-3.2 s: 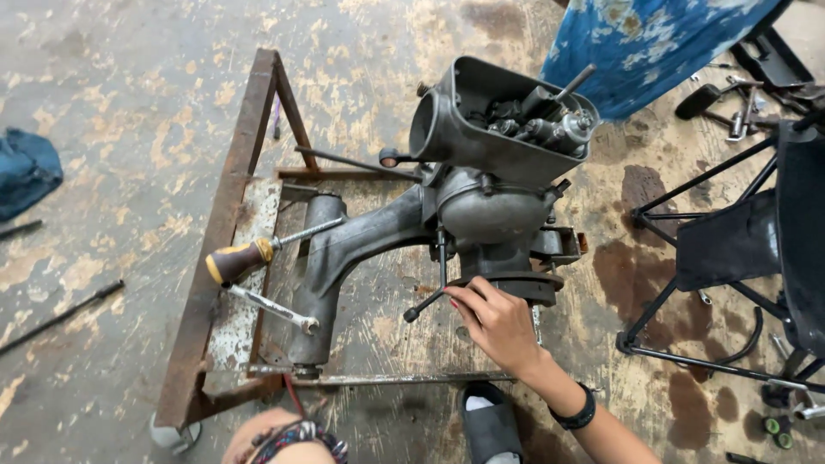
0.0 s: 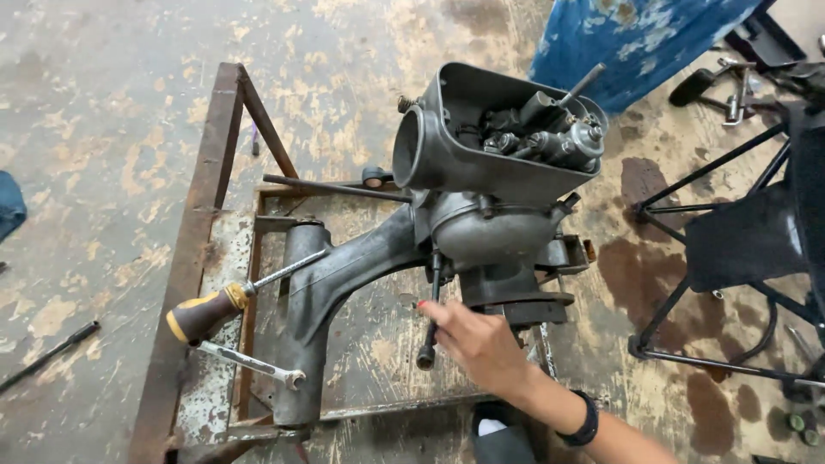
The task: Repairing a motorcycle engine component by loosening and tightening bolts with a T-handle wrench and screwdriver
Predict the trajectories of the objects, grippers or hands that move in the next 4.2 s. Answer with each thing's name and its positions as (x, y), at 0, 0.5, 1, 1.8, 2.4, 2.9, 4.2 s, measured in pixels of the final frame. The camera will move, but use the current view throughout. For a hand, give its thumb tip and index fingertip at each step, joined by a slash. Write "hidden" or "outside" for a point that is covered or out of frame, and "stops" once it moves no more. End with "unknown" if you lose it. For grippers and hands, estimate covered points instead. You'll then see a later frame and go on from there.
right hand: (445, 325)/(427, 313) (421, 365)/(428, 344) (460, 353)/(443, 349) (454, 350)/(445, 330) (428, 345)/(428, 353) (440, 347)/(442, 337) (435, 336)/(424, 330)

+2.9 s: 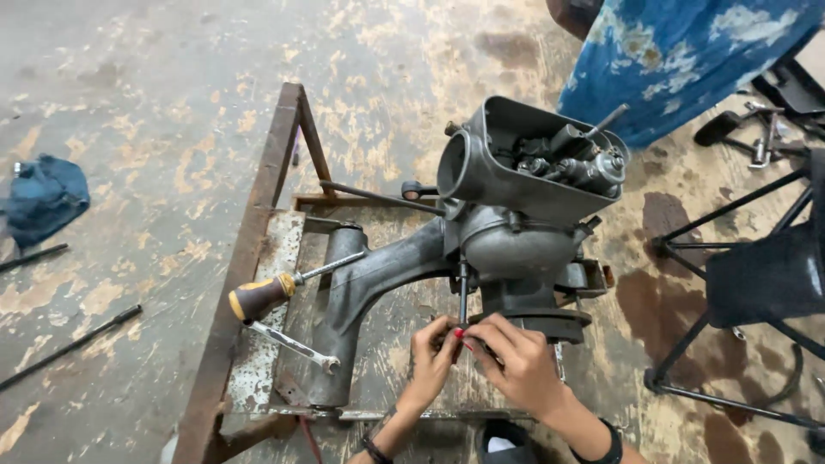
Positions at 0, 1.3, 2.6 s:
left hand: (461, 327)/(463, 337) (432, 338)/(447, 307) (466, 338)/(457, 325)
right hand: (468, 341)/(470, 333) (457, 338)/(448, 333) (468, 352)/(463, 352)

